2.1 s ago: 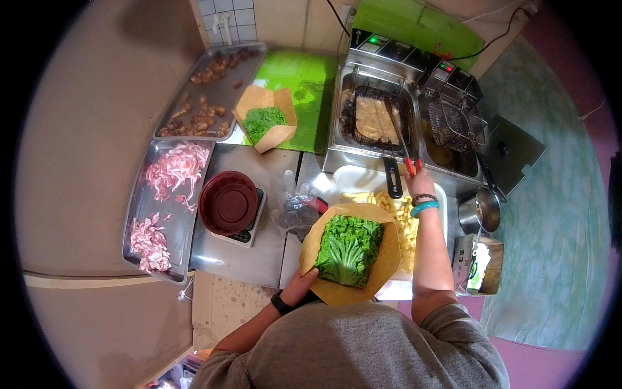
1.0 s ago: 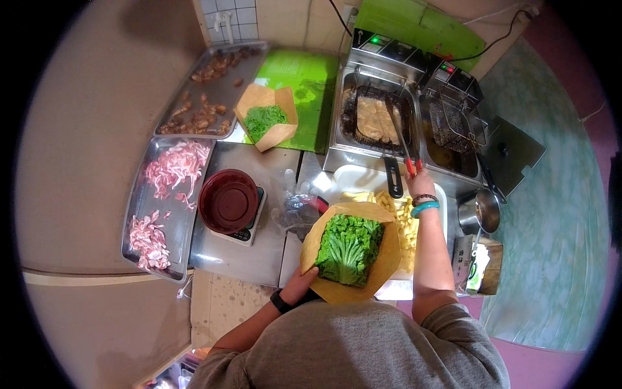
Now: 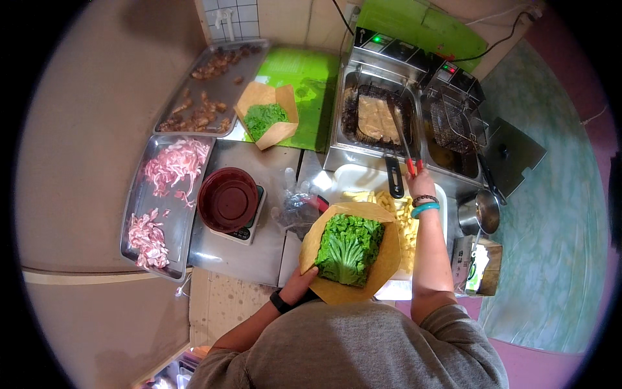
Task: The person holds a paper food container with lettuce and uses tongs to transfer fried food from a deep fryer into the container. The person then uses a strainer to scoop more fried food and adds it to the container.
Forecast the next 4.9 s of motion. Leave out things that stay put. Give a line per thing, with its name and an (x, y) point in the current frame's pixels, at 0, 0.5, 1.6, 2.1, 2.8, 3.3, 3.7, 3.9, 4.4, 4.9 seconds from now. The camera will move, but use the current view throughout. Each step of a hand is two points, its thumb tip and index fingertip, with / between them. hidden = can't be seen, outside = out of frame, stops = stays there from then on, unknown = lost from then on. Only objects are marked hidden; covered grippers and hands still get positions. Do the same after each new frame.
brown paper container with lettuce: (349, 251) (351, 243) (358, 242) (347, 248) stops
red-handled metal tongs: (403, 140) hidden hidden (399, 136) (411, 121) (410, 126) (405, 129) (398, 129) (398, 129) (392, 124)
left hand: (315, 269)/(319, 263) (327, 259)/(331, 242) (326, 263)/(329, 260) (318, 270)/(323, 255) stops
right hand: (407, 172)/(421, 171) (396, 159)/(404, 152) (416, 161)/(420, 155) (417, 161)/(427, 157) (442, 140)/(441, 133) (434, 139)/(436, 131) (415, 140)/(422, 135) (418, 141)/(422, 134) (425, 142)/(427, 131) (413, 136)/(420, 130)

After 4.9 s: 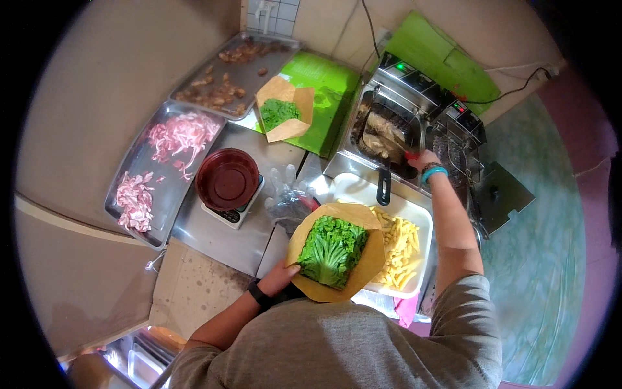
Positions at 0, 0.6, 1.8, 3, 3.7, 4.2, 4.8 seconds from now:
red-handled metal tongs: (397, 147) (419, 152) (416, 153) (401, 150) (415, 150) (406, 158) (407, 158)
right hand: (413, 162)/(420, 159) (446, 168)/(445, 156) (436, 166)/(439, 165) (416, 167)/(420, 162) (422, 183)/(431, 182) (407, 188)/(419, 193) unknown

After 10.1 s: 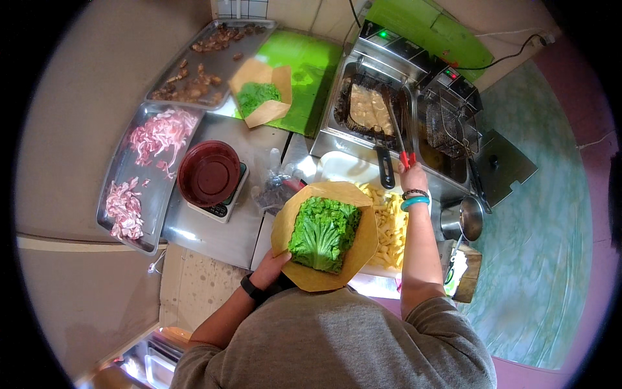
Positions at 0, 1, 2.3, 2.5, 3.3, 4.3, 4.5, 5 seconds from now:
red-handled metal tongs: (400, 131) (400, 132) (400, 130) (407, 112) (461, 124) (455, 138) stops
right hand: (401, 164)/(414, 167) (402, 164)/(414, 167) (403, 162)/(414, 165) (408, 155)/(419, 161) (467, 144)/(476, 151) outside (471, 360)/(446, 366) (382, 155)/(372, 156)

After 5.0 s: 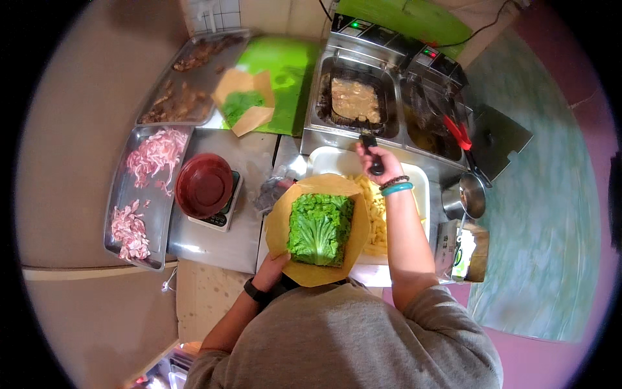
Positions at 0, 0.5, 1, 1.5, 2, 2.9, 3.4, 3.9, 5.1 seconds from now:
brown paper container with lettuce: (319, 230) (318, 229) (319, 229) (318, 224) (318, 202) (318, 180) (313, 178) (315, 176) (318, 176)
wire fryer basket with black handle: (355, 99) (363, 86) (364, 90) (380, 63) (371, 72) (366, 87) (361, 87) (367, 85) (358, 94)
batch of fried meat pieces: (355, 100) (363, 91) (363, 94) (375, 66) (366, 75) (362, 89) (358, 92) (367, 89) (355, 100)
left hand: (289, 254)/(293, 245) (291, 256)/(291, 242) (289, 254)/(293, 244) (289, 247)/(293, 240) (291, 227)/(293, 221) (294, 208)/(298, 204) (289, 205)/(294, 201) (290, 205)/(296, 203) (295, 199)/(296, 193)
right hand: (371, 144)/(361, 147) (368, 169)/(365, 158) (369, 170)/(365, 159) (390, 152)/(382, 143) (387, 158)/(376, 152) (383, 163)/(373, 156) (383, 164)/(372, 156) (382, 170)/(371, 161) (389, 169)/(376, 162)

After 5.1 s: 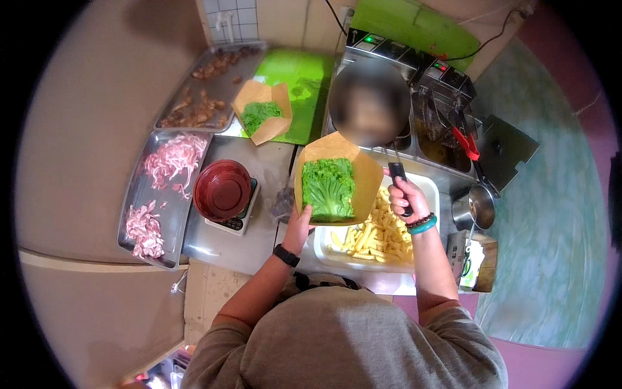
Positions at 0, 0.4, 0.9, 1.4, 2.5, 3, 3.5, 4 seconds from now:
wire fryer basket with black handle: (371, 107) (372, 101) (390, 93) (375, 121) (378, 100) (379, 76) (346, 125) (375, 88)
batch of fried meat pieces: (368, 113) (371, 114) (388, 111) (390, 135) hidden (335, 189) (332, 196) (337, 193)
right hand: (399, 179)/(388, 173) (402, 181)/(389, 174) (400, 209)/(392, 198) (388, 233)/(394, 216) (423, 164)/(405, 152) (392, 208)/(389, 188) (392, 236)/(394, 214) (415, 147)/(397, 135)

